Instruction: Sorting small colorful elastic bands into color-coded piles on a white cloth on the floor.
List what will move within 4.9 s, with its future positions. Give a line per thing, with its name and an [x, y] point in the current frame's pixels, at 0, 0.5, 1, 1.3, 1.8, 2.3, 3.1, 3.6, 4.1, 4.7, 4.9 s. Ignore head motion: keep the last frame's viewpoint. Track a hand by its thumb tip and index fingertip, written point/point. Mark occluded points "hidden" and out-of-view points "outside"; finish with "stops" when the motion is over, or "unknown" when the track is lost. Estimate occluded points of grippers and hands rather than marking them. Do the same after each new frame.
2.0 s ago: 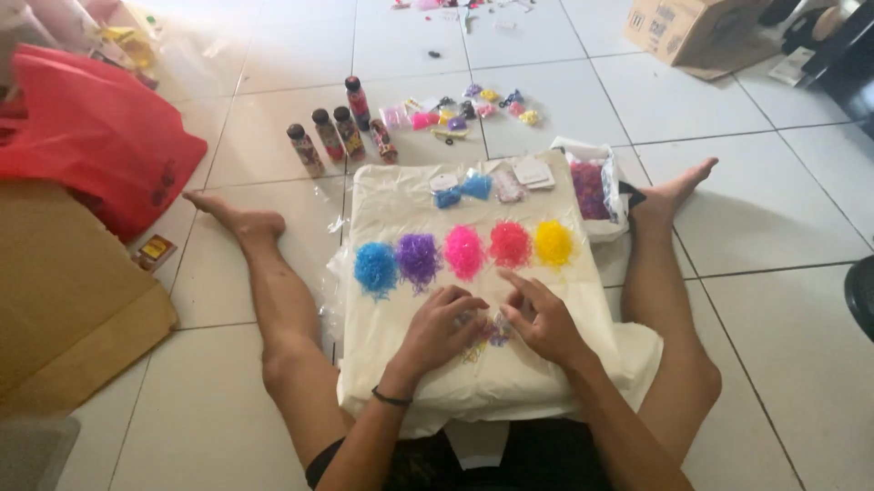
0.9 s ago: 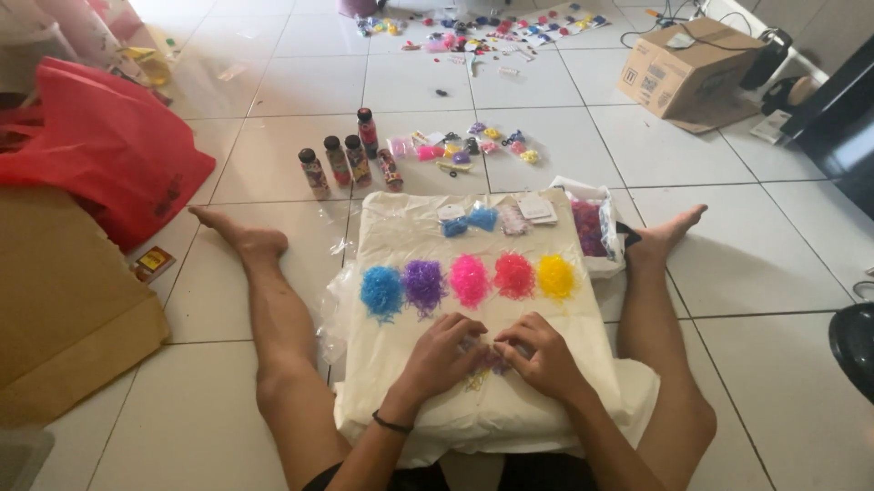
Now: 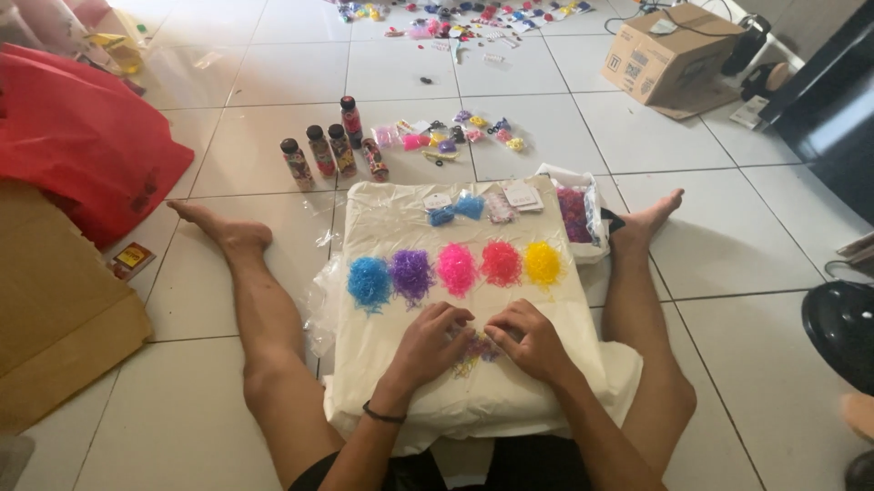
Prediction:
left hand: [472, 332]/[470, 319] [460, 326]/[442, 341] [441, 328]/[432, 344] [446, 336]/[434, 349] [446, 337]/[432, 346] [445, 332]/[433, 346] [440, 344]/[439, 341] [438, 342]/[437, 340] [448, 325]/[439, 317] [448, 319]/[440, 312] [444, 318]/[436, 309]
right hand: [487, 328]/[488, 328] [516, 308]/[524, 326] [491, 328]/[496, 329] [473, 358]/[478, 328] [487, 337]/[486, 329] [491, 330]/[491, 321] [500, 315]/[552, 260] [484, 326]/[500, 271] [455, 341]/[454, 327] [458, 328]/[457, 324] [465, 326]/[463, 321]

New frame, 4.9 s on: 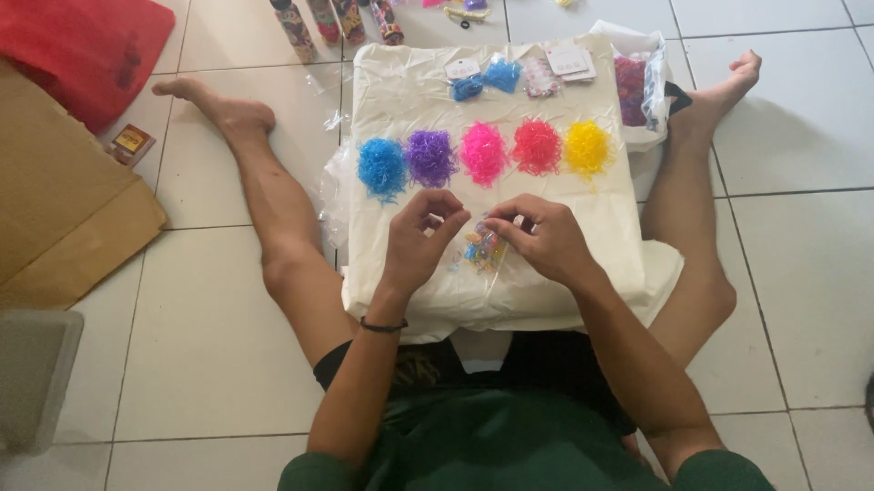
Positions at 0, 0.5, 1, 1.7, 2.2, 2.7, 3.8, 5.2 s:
left hand: [466, 213]/[457, 203] [464, 238]/[468, 229] [468, 234]/[467, 230] [481, 236]/[482, 230] [487, 233]/[483, 212] [490, 224]/[480, 203] [488, 234]/[490, 223] [467, 215]/[467, 209]
right hand: [490, 223]/[487, 217] [509, 223]/[506, 212] [518, 220]/[517, 208] [490, 241]/[488, 234] [496, 228]/[490, 217] [497, 227]/[489, 217] [493, 229]/[486, 234] [525, 231]/[518, 216]

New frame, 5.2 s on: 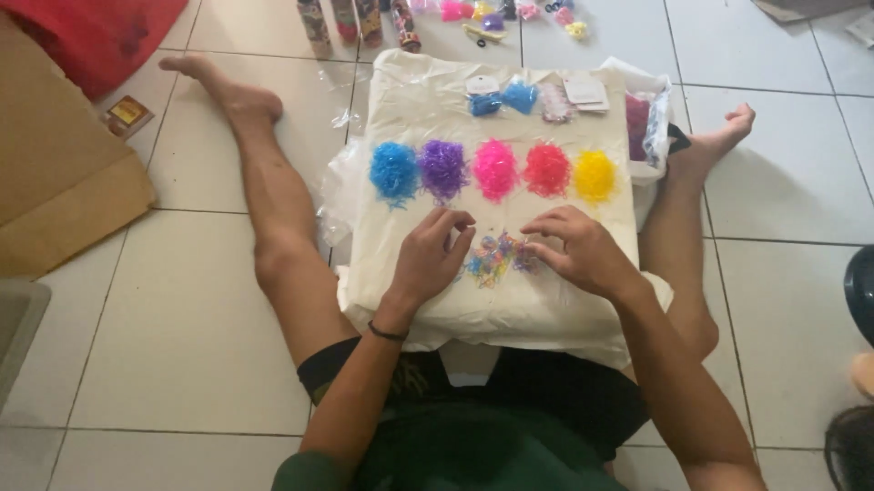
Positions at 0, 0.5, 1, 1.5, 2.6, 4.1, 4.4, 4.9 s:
left hand: [474, 228]/[474, 223] [468, 232]/[470, 227] [471, 235]/[474, 230] [431, 221]/[362, 180] [476, 235]/[482, 217] stops
right hand: [528, 248]/[522, 233] [507, 252]/[508, 241] [511, 258]/[513, 240] [512, 257]/[513, 237] [512, 255]/[512, 238] [521, 252]/[522, 223] [521, 240]/[521, 200] [529, 230]/[524, 208]

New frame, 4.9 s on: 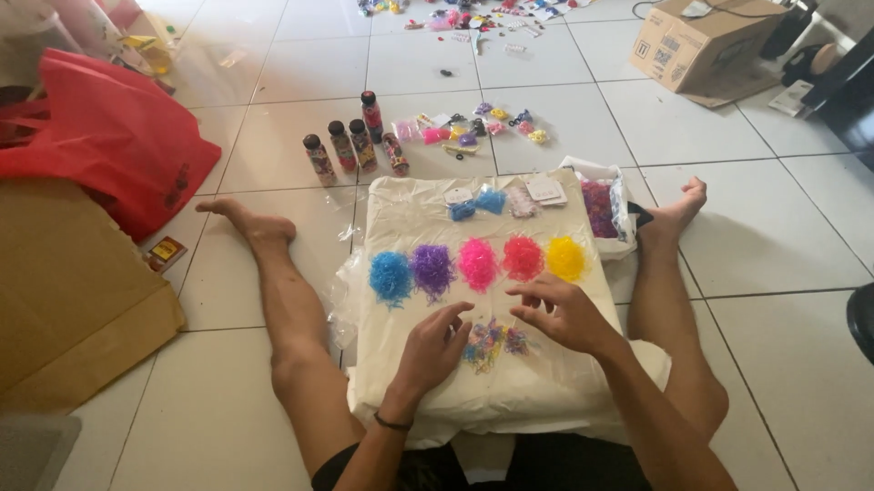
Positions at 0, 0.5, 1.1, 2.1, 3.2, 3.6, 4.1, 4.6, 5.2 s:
left hand: [469, 323]/[473, 307] [469, 318]/[454, 336] [459, 317]/[449, 344] [467, 330]/[449, 349] [469, 328]/[456, 349] [471, 331]/[443, 354] [470, 331]/[441, 354] [471, 329]/[443, 350] [483, 281]/[486, 268]
right hand: [513, 312]/[507, 293] [517, 327]/[520, 320] [523, 327]/[547, 346] [492, 338]/[494, 301] [497, 333]/[500, 301] [501, 329]/[505, 280] [524, 306]/[533, 259] [499, 332]/[498, 301] [508, 314]/[505, 297]

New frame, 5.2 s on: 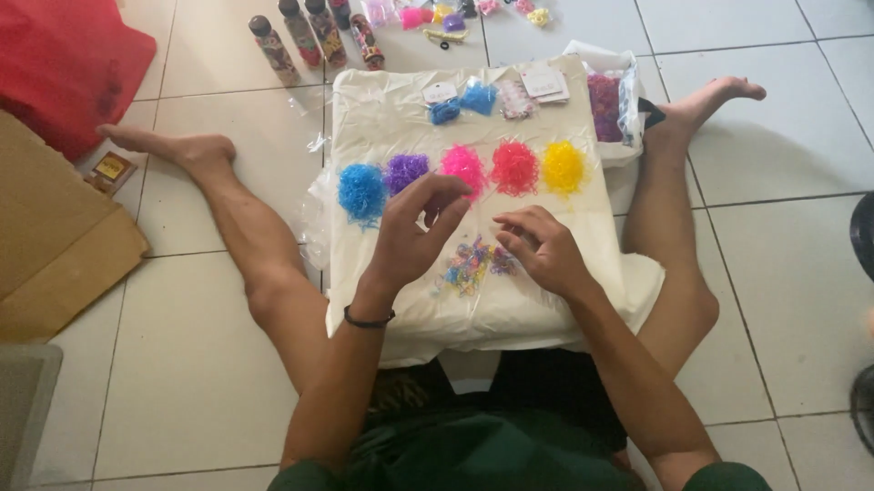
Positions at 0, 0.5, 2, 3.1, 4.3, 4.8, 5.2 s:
yellow elastic band: hidden hidden [501, 226] [551, 152] hidden hidden hidden
small elastic band: hidden hidden hidden hidden [516, 220] [504, 222] [507, 204]
left hand: [468, 202]/[471, 186] [484, 257]/[484, 246] [497, 233]/[500, 220] [548, 155]/[551, 148] [520, 232]/[516, 213] [506, 231]/[501, 221] [507, 210]/[501, 204]
right hand: [497, 236]/[494, 217] [496, 245]/[495, 235] [505, 223]/[502, 221] [494, 235]/[496, 225] [513, 229]/[517, 197] [506, 226]/[511, 193] [503, 208]/[520, 177]

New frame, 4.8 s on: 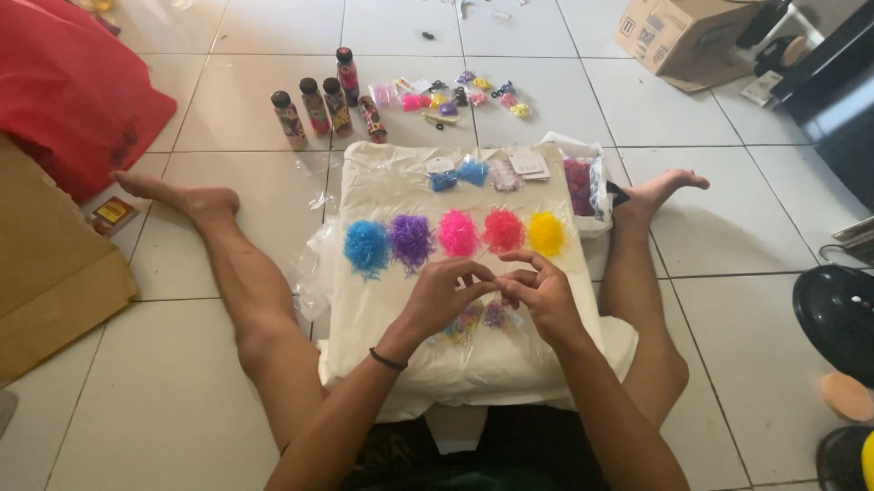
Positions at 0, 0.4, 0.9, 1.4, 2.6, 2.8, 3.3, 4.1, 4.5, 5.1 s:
left hand: [498, 290]/[493, 281] [499, 272]/[494, 266] [504, 267]/[506, 266] [502, 275]/[497, 277] [449, 288]/[451, 284] [457, 298]/[456, 291] [470, 310]/[472, 304] [469, 309]/[467, 298] stops
right hand: [497, 286]/[502, 257] [496, 270]/[511, 244] [510, 275]/[519, 239] [500, 288]/[506, 246] [518, 292]/[515, 284] [492, 321]/[496, 303] [481, 322]/[483, 304] [505, 282]/[573, 217] [503, 297]/[566, 230] [510, 298]/[558, 232]

